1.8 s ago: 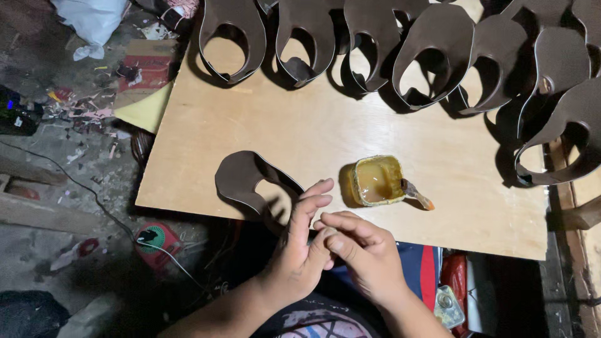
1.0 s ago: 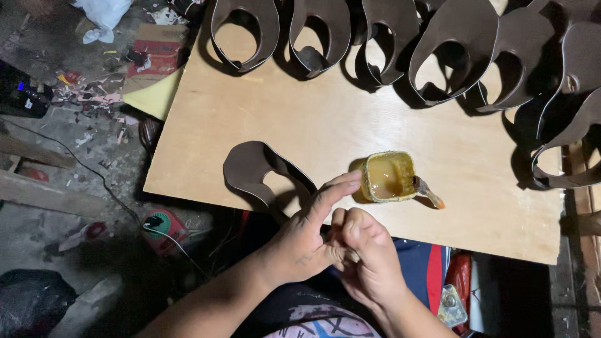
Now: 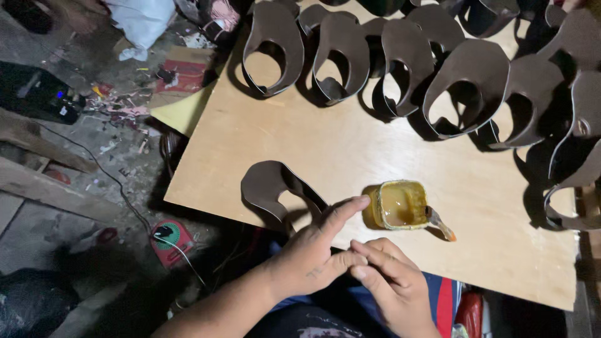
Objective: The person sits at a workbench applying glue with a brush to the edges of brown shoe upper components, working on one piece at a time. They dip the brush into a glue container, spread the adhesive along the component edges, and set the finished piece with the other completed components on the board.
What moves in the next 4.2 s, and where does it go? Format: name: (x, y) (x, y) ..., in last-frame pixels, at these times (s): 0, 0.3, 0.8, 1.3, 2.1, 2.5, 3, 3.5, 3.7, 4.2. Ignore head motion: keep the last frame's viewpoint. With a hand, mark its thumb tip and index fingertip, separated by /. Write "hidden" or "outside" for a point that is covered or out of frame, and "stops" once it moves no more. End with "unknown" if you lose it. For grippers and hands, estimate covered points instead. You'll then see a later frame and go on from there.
brown shoe upper: (282, 194) (282, 194) (282, 194) (282, 194) (289, 190) (293, 201) (295, 199) (295, 203) stops
orange-handled glue brush: (440, 224) (440, 224) (440, 224) (440, 224) (440, 224) (440, 224) (440, 224) (441, 225) (455, 223) (479, 214)
yellow square glue container: (402, 205) (402, 205) (402, 205) (402, 205) (402, 205) (402, 205) (402, 205) (402, 205) (403, 206) (415, 197)
left hand: (365, 259)/(362, 197) (362, 262)/(361, 214) (353, 271)/(372, 228) (349, 261)/(350, 224) (331, 217)/(324, 204) (329, 218)/(333, 214) (322, 194)/(310, 175) (320, 200)/(318, 192) (317, 201)/(310, 174) (317, 202)/(308, 176)
right hand: (355, 272)/(350, 244) (352, 274)/(356, 249) (349, 281)/(344, 261) (332, 290)/(324, 261) (341, 219)/(349, 214) (354, 218)/(351, 217) (401, 206)/(392, 217) (458, 224)/(446, 234) (477, 224)/(459, 227) (488, 212)/(483, 210)

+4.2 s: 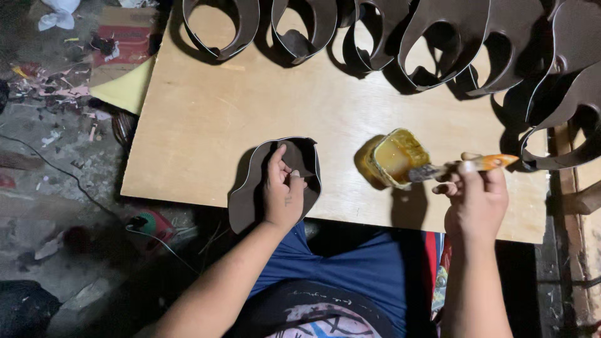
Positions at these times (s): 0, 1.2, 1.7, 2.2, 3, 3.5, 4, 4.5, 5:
orange-handled glue brush: (462, 166) (323, 171) (335, 171) (337, 156) (327, 172) (383, 169) (451, 164) (335, 182) (336, 175)
left hand: (297, 173)/(284, 147) (298, 178)/(283, 146) (299, 164)/(293, 151) (296, 171)/(293, 150) (296, 172)/(299, 159) (299, 176)/(290, 150) (300, 178)/(292, 149) stops
right hand: (470, 163)/(465, 161) (325, 176)/(326, 168) (335, 176)/(339, 167) (329, 157)/(331, 150) (329, 177)/(327, 170) (389, 172)/(393, 165) (436, 167)/(445, 164) (333, 188)/(338, 179) (337, 184)/(338, 172)

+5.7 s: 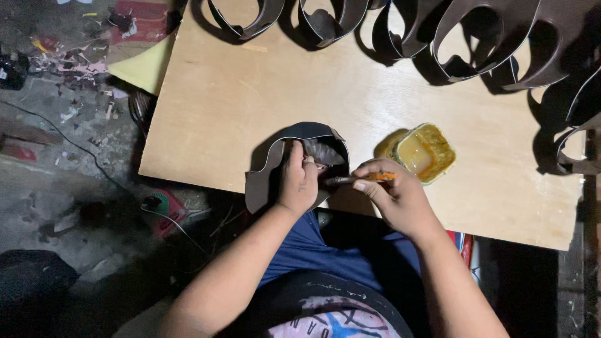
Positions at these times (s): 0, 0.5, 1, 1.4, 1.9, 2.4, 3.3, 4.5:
brown shoe upper: (291, 164) (289, 165) (288, 166) (289, 166) (289, 166) (290, 168) (298, 182) (313, 141)
orange-handled glue brush: (361, 178) (355, 161) (342, 160) (350, 161) (364, 168) (370, 168) (381, 173) (337, 198)
left hand: (309, 158)/(303, 135) (311, 154)/(301, 130) (310, 161)/(309, 144) (304, 150)/(304, 148) (300, 148)/(300, 146) (299, 147)/(300, 146) (334, 275)/(348, 256) (302, 167)/(309, 152)
right hand: (359, 184)/(359, 176) (353, 169)/(352, 161) (345, 168)/(342, 164) (348, 169)/(344, 164) (364, 174)/(362, 169) (379, 169)/(376, 166) (383, 168)/(383, 170) (337, 207)/(339, 196)

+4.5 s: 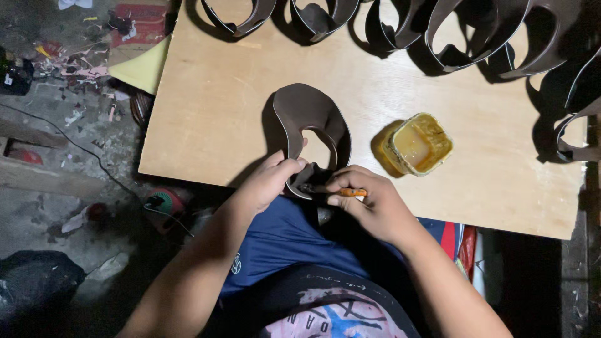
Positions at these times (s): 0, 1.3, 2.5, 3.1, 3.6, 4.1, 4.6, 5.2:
brown shoe upper: (310, 136) (287, 100) (282, 111) (276, 107) (303, 101) (325, 94) (336, 94) (337, 93)
orange-handled glue brush: (333, 191) (436, 146) (345, 161) (329, 170) (348, 158) (399, 166) (430, 151) (340, 170)
left hand: (299, 162)/(307, 147) (303, 144)/(299, 129) (300, 150)/(303, 135) (294, 147)/(296, 152) (311, 156)/(308, 143) (320, 146)/(308, 141) (314, 142)/(303, 129) (314, 132)/(307, 124)
right hand: (334, 199)/(335, 189) (429, 148)/(439, 141) (347, 166)/(347, 161) (333, 178)/(329, 171) (349, 167)/(348, 157) (415, 163)/(414, 159) (435, 149)/(440, 143) (338, 175)/(338, 166)

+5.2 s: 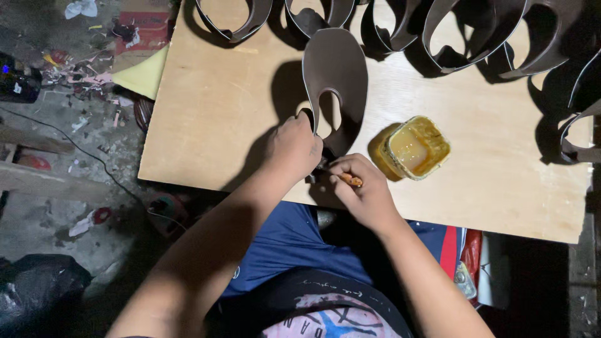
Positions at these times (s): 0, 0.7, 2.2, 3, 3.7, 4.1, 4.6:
brown shoe upper: (334, 97) (337, 104) (337, 103) (336, 107) (294, 119) (282, 116) (288, 113)
orange-handled glue brush: (338, 175) (348, 171) (340, 187) (340, 194) (325, 193) (440, 166) (425, 195)
left hand: (313, 136)/(305, 128) (312, 140)/(309, 128) (316, 138)/(312, 130) (317, 153)/(308, 148) (298, 158)/(297, 155) (299, 152)/(298, 147) (307, 147)/(307, 143)
right hand: (336, 180)/(336, 171) (345, 176)/(349, 169) (335, 194)/(338, 183) (336, 203)/(338, 195) (326, 203)/(325, 195) (437, 169)/(442, 168) (427, 193)/(430, 191)

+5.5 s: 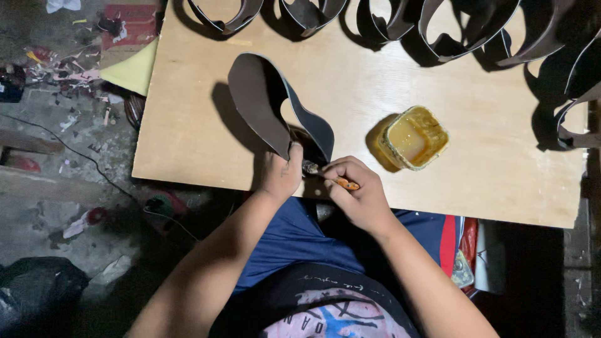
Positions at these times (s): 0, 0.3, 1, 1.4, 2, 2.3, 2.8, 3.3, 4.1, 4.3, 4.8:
brown shoe upper: (280, 111) (291, 108) (337, 82) (350, 86) (333, 80) (329, 78) (303, 86) (288, 95) (285, 102) (292, 109) (329, 112)
orange-handled glue brush: (331, 177) (351, 176) (387, 159) (362, 155) (365, 162) (339, 161) (361, 166) (333, 160) (332, 162) (345, 164) (354, 182)
left hand: (299, 144)/(298, 142) (306, 144)/(307, 138) (321, 125)/(310, 122) (314, 125)/(311, 117) (307, 119)/(302, 109) (310, 123)/(302, 114) (306, 126)/(294, 131) (298, 129)/(301, 126) (294, 130)/(306, 129) (297, 127)/(310, 129) (318, 141)/(317, 141)
right hand: (333, 185)/(332, 181) (356, 186)/(355, 182) (390, 160)/(394, 154) (368, 160)/(371, 152) (360, 168)/(367, 162) (330, 164)/(334, 154) (354, 175)/(359, 170) (332, 169)/(334, 161) (334, 165)/(330, 162) (348, 165)/(343, 164) (349, 190)/(348, 186)

